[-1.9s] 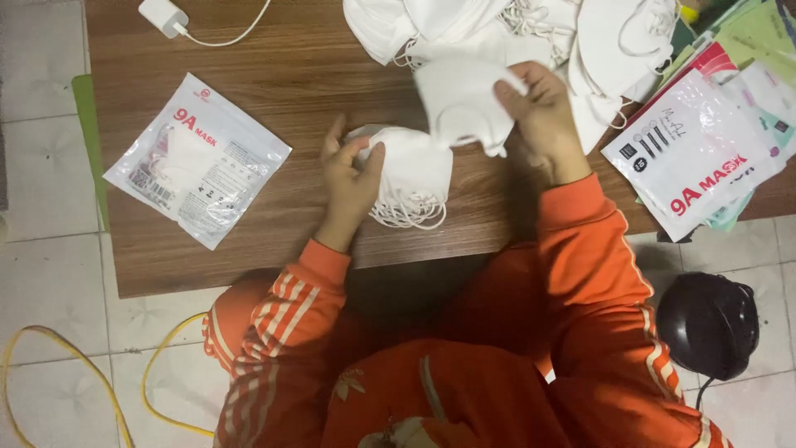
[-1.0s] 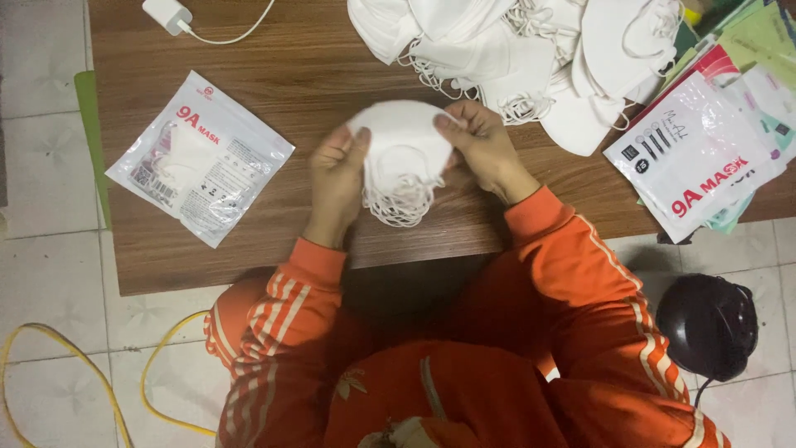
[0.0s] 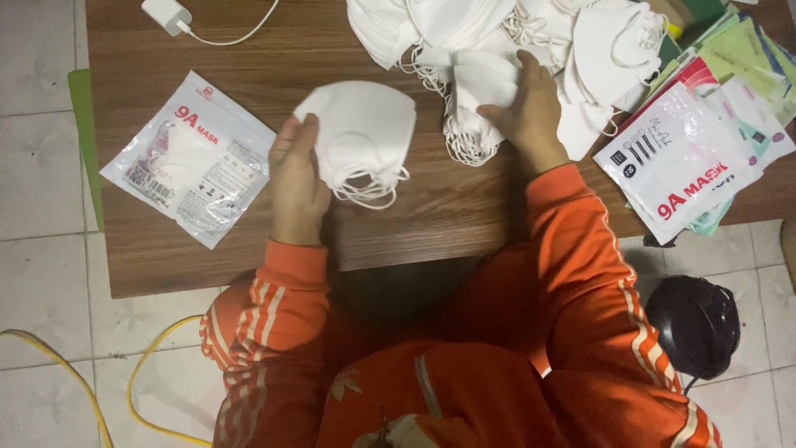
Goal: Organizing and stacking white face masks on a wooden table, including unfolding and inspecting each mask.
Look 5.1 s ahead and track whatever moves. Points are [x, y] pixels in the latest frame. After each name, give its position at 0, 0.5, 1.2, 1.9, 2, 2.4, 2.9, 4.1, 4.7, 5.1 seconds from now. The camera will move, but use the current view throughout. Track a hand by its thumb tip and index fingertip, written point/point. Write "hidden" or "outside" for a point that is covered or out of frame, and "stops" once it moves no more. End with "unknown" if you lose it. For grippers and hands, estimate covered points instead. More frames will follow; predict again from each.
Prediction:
stack of white face masks: [361, 134] [388, 158] [385, 155] [406, 175] [406, 175] [403, 167] [404, 166] [409, 174] stops
stack of white face masks: [480, 100] [487, 100] [501, 102] stops
white face mask: hidden hidden [453, 115] [414, 175] [415, 175] [406, 165] [406, 164] hidden hidden hidden
white face mask: hidden hidden hidden hidden hidden hidden [476, 105] [415, 173] stops
left hand: [310, 122]/[316, 110] [350, 139]/[353, 128] [358, 142]/[355, 125] [382, 149]/[383, 137] [383, 150]/[383, 138] [372, 144]/[372, 135] [372, 150]/[373, 134] [382, 148]/[384, 137] stops
right hand: [483, 112]/[521, 52] [479, 111]/[488, 60] [474, 98]/[474, 90] [418, 152]/[418, 151] [417, 153]/[418, 152] [451, 109]/[459, 93] [475, 109]/[482, 69] [422, 149]/[429, 133] [417, 149]/[423, 138] [415, 143]/[421, 137]

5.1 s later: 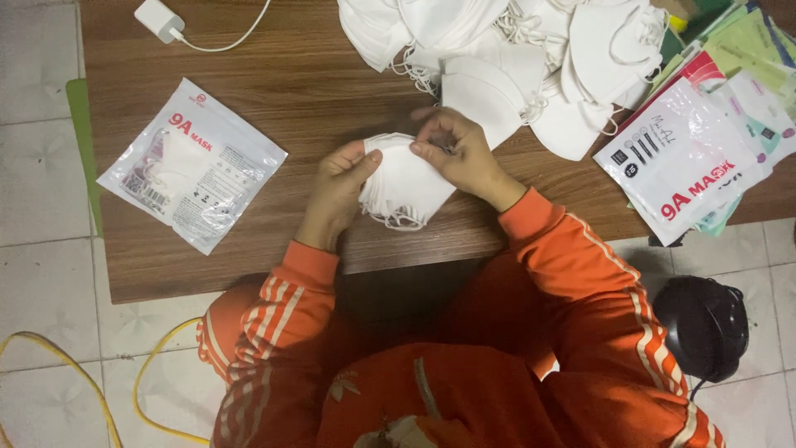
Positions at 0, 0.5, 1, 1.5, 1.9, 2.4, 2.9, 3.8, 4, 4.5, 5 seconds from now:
stack of white face masks: [403, 179] [405, 172] [402, 171] [398, 163] [399, 171] [403, 172] [398, 169] [404, 178] stops
white face mask: hidden hidden [470, 103] [471, 98] [418, 168] [407, 169] [400, 167] hidden hidden hidden hidden
white face mask: hidden hidden hidden hidden hidden hidden [465, 102] [416, 184] [415, 184] [412, 177] [409, 175]
left hand: [377, 152]/[381, 145] [377, 159]/[371, 138] [375, 167]/[355, 121] [371, 159]/[376, 140] [372, 142]/[376, 137] [372, 152]/[374, 146] [367, 150]/[368, 143] [382, 153]/[382, 151] [383, 156]/[385, 155] [378, 155]/[379, 150] [375, 154]/[376, 147]
right hand: [409, 146]/[414, 140] [441, 109]/[449, 105] [482, 101]/[482, 86] [497, 79]/[500, 76] [425, 143]/[429, 128] [464, 103]/[478, 86] [479, 98]/[481, 91] [412, 156]/[416, 146] [409, 158]/[412, 148] [470, 105]/[482, 79] [474, 105]/[475, 94]

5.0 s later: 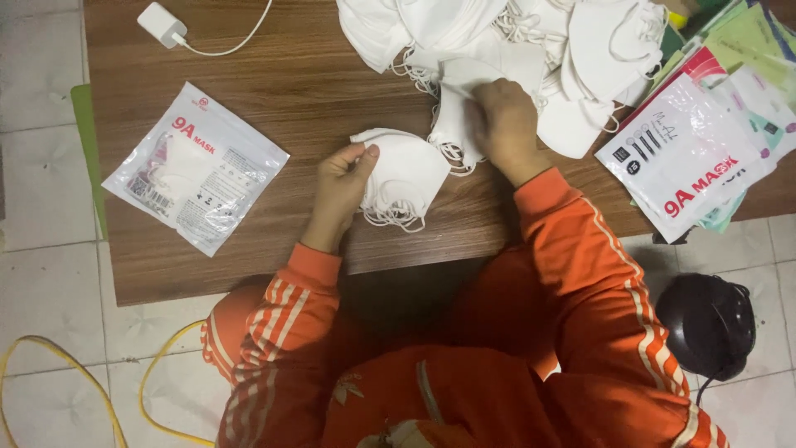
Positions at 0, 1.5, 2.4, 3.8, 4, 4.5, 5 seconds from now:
white face mask: [463, 102] [410, 170] [399, 167] hidden hidden hidden hidden
white face mask: hidden hidden [463, 108] [416, 184] [416, 184] [414, 180] hidden
white face mask: hidden hidden hidden hidden hidden [461, 113] [448, 133]
left hand: [372, 153]/[374, 146] [375, 154]/[374, 146] [370, 152]/[370, 145] [395, 164]/[393, 158] [393, 160]/[393, 156] [384, 162]/[383, 154] [380, 157]/[382, 153]
right hand: [472, 101]/[472, 91] [458, 102]/[470, 83] [482, 84]/[491, 77] [414, 166]/[417, 146] [416, 148]/[422, 135] [482, 115]/[477, 104] [465, 134]/[463, 124]

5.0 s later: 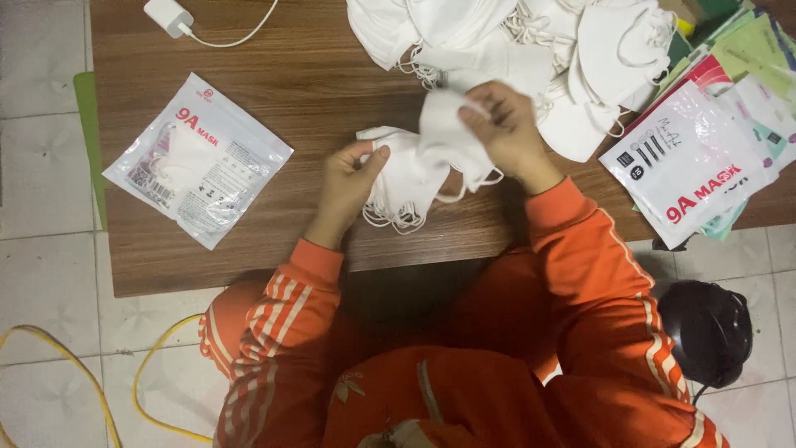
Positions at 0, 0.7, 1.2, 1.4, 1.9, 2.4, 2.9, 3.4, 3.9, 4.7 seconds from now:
white face mask: [453, 134] [419, 172] [415, 176] [414, 176] [415, 176] [419, 174] hidden hidden hidden hidden
white face mask: hidden hidden hidden hidden hidden hidden [461, 85] [416, 161] [411, 164] [406, 154]
left hand: [385, 156]/[387, 152] [382, 149]/[386, 147] [393, 156]/[390, 148] [392, 154]/[391, 147] [389, 155]/[389, 149] [386, 156]/[385, 147] [383, 149]/[380, 138] [373, 140]/[378, 134] [382, 144]/[382, 133] [380, 151]/[352, 103]
right hand: [469, 136]/[468, 125] [418, 148]/[424, 140] [412, 152]/[420, 142] [411, 154]/[418, 142] [413, 156]/[419, 144] [482, 115]/[498, 66] [489, 101]/[495, 88] [427, 146]/[439, 135] [420, 150]/[430, 141] [448, 114]/[459, 93]

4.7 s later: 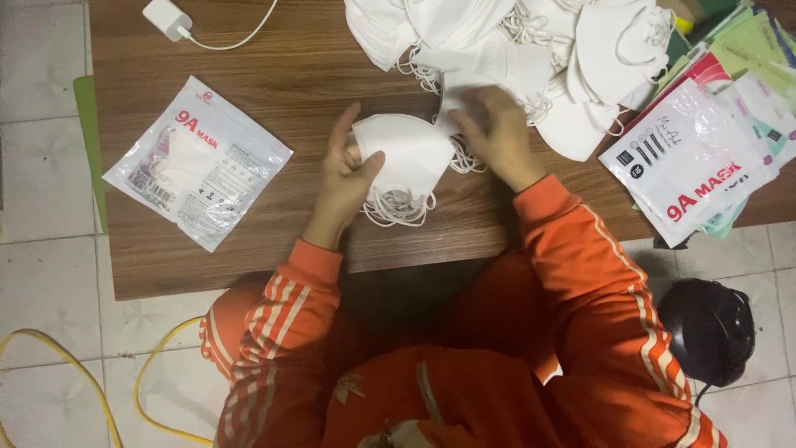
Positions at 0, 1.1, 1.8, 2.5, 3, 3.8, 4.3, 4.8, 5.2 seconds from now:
white face mask: hidden [470, 97] [410, 158] [408, 158] [407, 158] hidden hidden hidden hidden
white face mask: hidden hidden hidden hidden [466, 102] [416, 159] [412, 161] stops
left hand: [380, 150]/[352, 102] [373, 156]/[377, 128] [369, 135]/[376, 133] [369, 139]/[371, 133] [370, 140]/[373, 133] [376, 135]/[383, 134] [375, 132]/[386, 138] [370, 139]/[376, 137] [372, 138]/[377, 136]
right hand: [448, 113]/[459, 92] [493, 89]/[497, 74] [434, 124]/[440, 114] [480, 108]/[490, 74] [486, 103]/[482, 89] [429, 144]/[436, 138] [421, 148]/[429, 141] [654, 284]/[618, 323] [450, 266]/[429, 244]

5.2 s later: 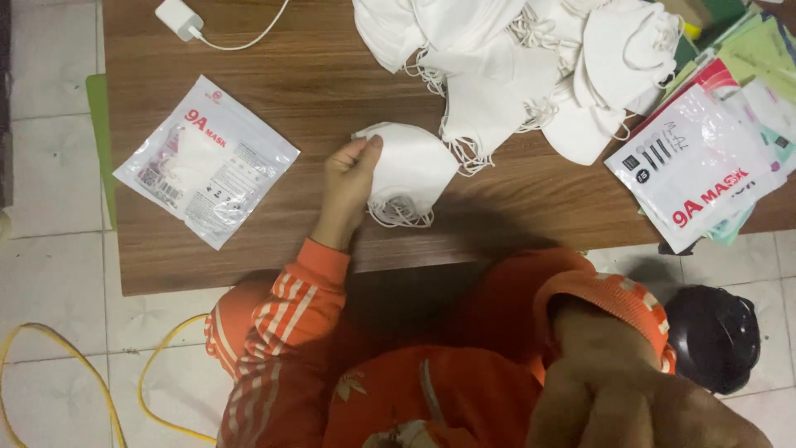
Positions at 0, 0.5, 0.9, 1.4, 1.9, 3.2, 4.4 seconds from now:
white face mask: hidden hidden [473, 104] [471, 104] [424, 161] [413, 166] [413, 166]
right hand: [452, 273]/[432, 252] [476, 117]/[492, 75] [493, 106]/[496, 87] [497, 103]/[496, 93] [438, 142]/[443, 121] [489, 123]/[498, 82] [495, 114]/[488, 93]

